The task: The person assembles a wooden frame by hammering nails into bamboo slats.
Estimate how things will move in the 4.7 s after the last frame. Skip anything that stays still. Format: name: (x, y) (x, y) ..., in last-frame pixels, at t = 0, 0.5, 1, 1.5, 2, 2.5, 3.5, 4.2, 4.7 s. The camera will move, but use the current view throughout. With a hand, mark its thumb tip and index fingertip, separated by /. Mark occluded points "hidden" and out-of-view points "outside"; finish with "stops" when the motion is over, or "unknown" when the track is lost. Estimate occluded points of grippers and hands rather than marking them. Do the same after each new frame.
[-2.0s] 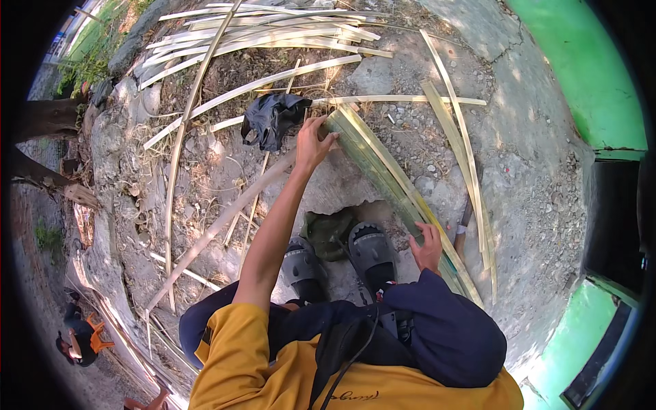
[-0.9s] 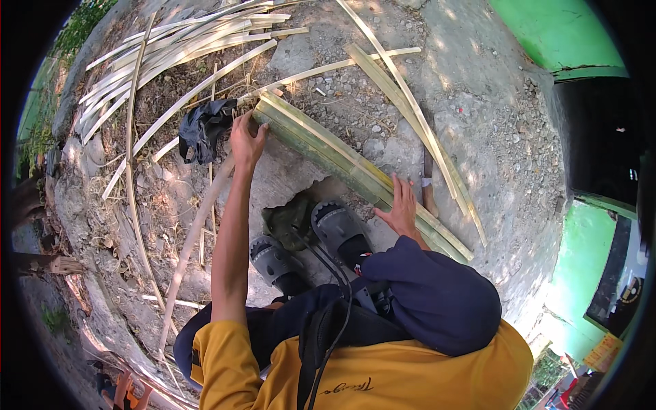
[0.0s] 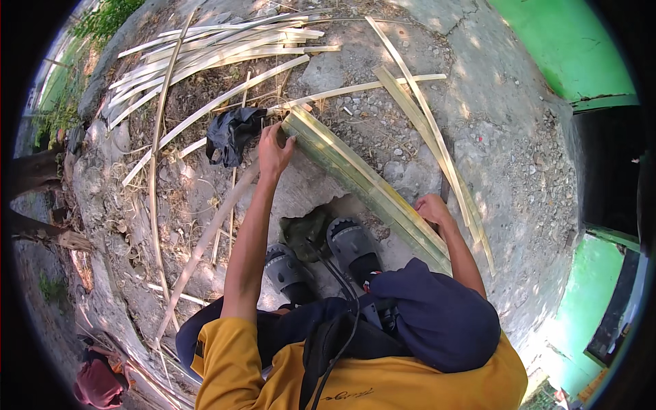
hammer with teal grip: hidden hidden hidden hidden hidden hidden (415, 184) (420, 155) (413, 189)
green bamboo slat: (367, 195) (365, 192) (379, 204) (379, 204) (379, 204) (379, 204) (379, 204) (379, 204) (357, 188)
left hand: (292, 134)/(280, 119) (293, 135)/(282, 118) (339, 170)/(341, 141) (360, 207)/(378, 173) (358, 206)/(394, 173) (361, 196)/(384, 180) (360, 198)/(386, 180) (380, 199)/(395, 174) (289, 136)/(277, 120)
right hand: (415, 209)/(414, 207) (413, 209)/(413, 207) (427, 206)/(431, 201) (423, 194)/(424, 187) (407, 198)/(405, 196) (395, 192)/(390, 184) (417, 146)/(416, 136) (417, 157)/(424, 149) (408, 186)/(413, 187)

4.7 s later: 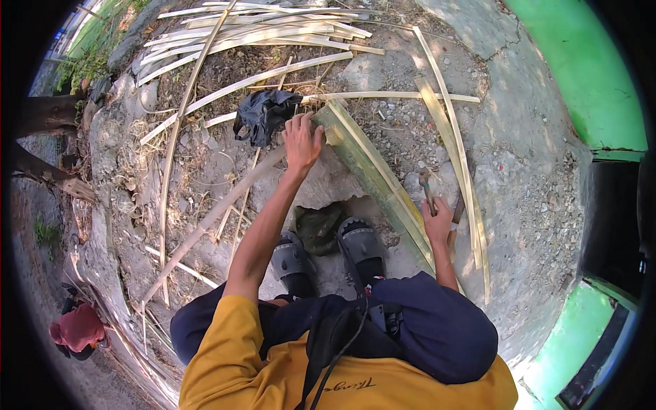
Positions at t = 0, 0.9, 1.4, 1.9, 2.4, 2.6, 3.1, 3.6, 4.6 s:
hammer with teal grip: (430, 203) (426, 213) (429, 212) (433, 214) (436, 218) (438, 216) (440, 215) (446, 216) (448, 218)
left hand: (321, 127)/(312, 109) (316, 120)/(317, 108) (317, 120)/(317, 108) (318, 119)/(318, 108) (319, 117)/(318, 108) (319, 118)/(318, 108) (313, 116)/(310, 109) (250, 132)/(251, 132) (263, 99)/(263, 102)
right hand: (426, 200)/(431, 202) (412, 222)/(425, 217) (415, 219)/(426, 212) (416, 219)/(428, 214) (416, 221)/(429, 215) (418, 220)/(430, 213) (423, 217)/(431, 211) (433, 213)/(440, 213) (437, 216)/(443, 218)

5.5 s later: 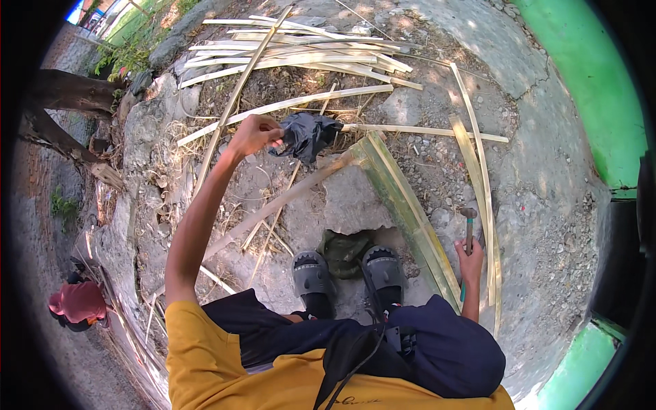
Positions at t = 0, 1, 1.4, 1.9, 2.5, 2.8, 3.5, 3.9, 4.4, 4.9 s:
hammer with teal grip: (468, 245) (462, 124) (365, 128) (385, 146) (386, 152) (380, 153) (374, 152) stops
small metal nail: hidden (421, 139) (336, 148) (356, 154) (349, 143) (352, 145) (356, 147) stops
left hand: (281, 130)/(280, 133) (419, 144)/(420, 144) (335, 151)/(334, 131) (352, 155)/(352, 150) (351, 153)/(344, 132) (354, 160)/(346, 140) (355, 157)/(352, 145) stops
right hand: (458, 239)/(463, 243) (437, 132)/(430, 116) (339, 147)/(338, 142) (362, 150)/(366, 147) (369, 149)/(375, 151) (366, 152)/(371, 153) (362, 151)/(368, 150) stops

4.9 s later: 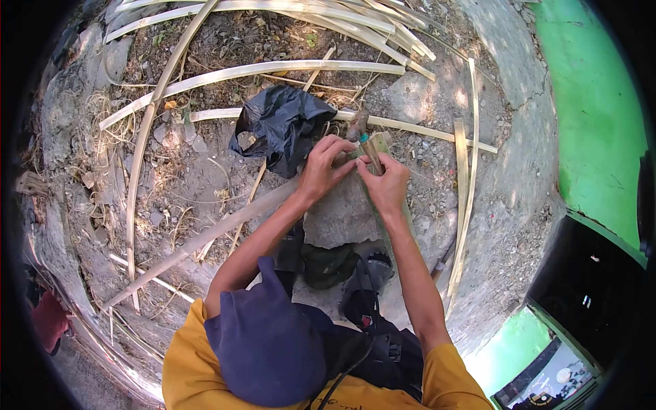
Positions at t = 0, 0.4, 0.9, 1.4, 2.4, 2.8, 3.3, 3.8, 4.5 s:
hammer with teal grip: (374, 159) (371, 157) (373, 157) (383, 200) (374, 195) (374, 193) (371, 191) (373, 191) (392, 197)
right hand: (361, 158)/(367, 156) (360, 157)/(369, 157) (361, 157)/(366, 155) (380, 195)/(380, 185) (372, 194)/(373, 191) (369, 190)/(371, 189) (366, 188)/(371, 189) (367, 190)/(371, 191) (380, 197)/(381, 195)

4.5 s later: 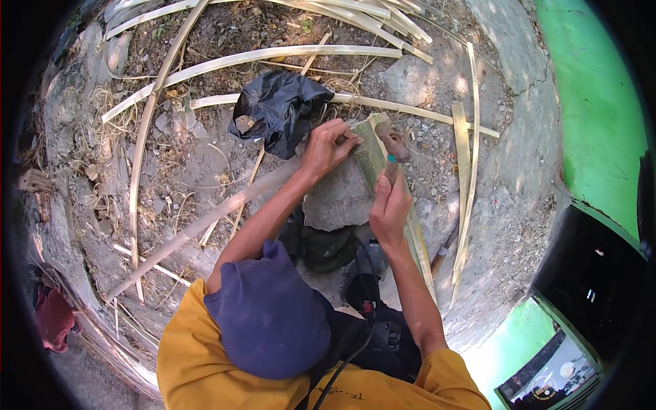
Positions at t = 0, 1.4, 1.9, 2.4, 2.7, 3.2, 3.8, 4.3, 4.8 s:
hammer with teal grip: (391, 176) (362, 168) (421, 220) (404, 227) (406, 226) (406, 202) (378, 177) (382, 186) (384, 184)
green bamboo slat: (373, 172) (373, 172) (390, 213) (387, 212) (386, 213) (382, 213) (397, 229) stops
right hand: (378, 176)/(379, 175) (359, 171)/(366, 175) (404, 207)/(415, 210) (383, 222)/(401, 218) (387, 220)/(408, 215) (393, 202)/(408, 198) (375, 177)/(374, 173) stops

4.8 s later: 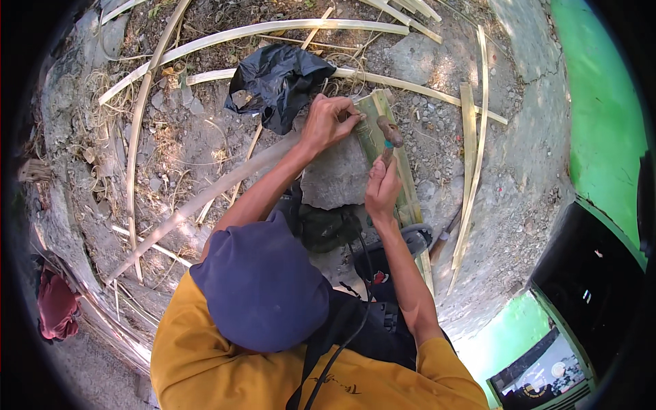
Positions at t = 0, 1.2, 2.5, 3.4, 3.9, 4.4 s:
hammer with teal grip: (386, 163) (387, 165) (370, 155) (367, 164) (385, 160) (370, 166)
left hand: (362, 113)/(350, 113) (358, 115)/(350, 110) (360, 114)/(350, 111) (332, 140)/(328, 110) (315, 137)/(303, 119) (315, 136)/(304, 121)
right hand: (375, 157)/(374, 155) (371, 155)/(369, 154) (361, 151)/(363, 148) (362, 160)/(362, 158) (371, 156)/(369, 157) (362, 160)/(360, 158)

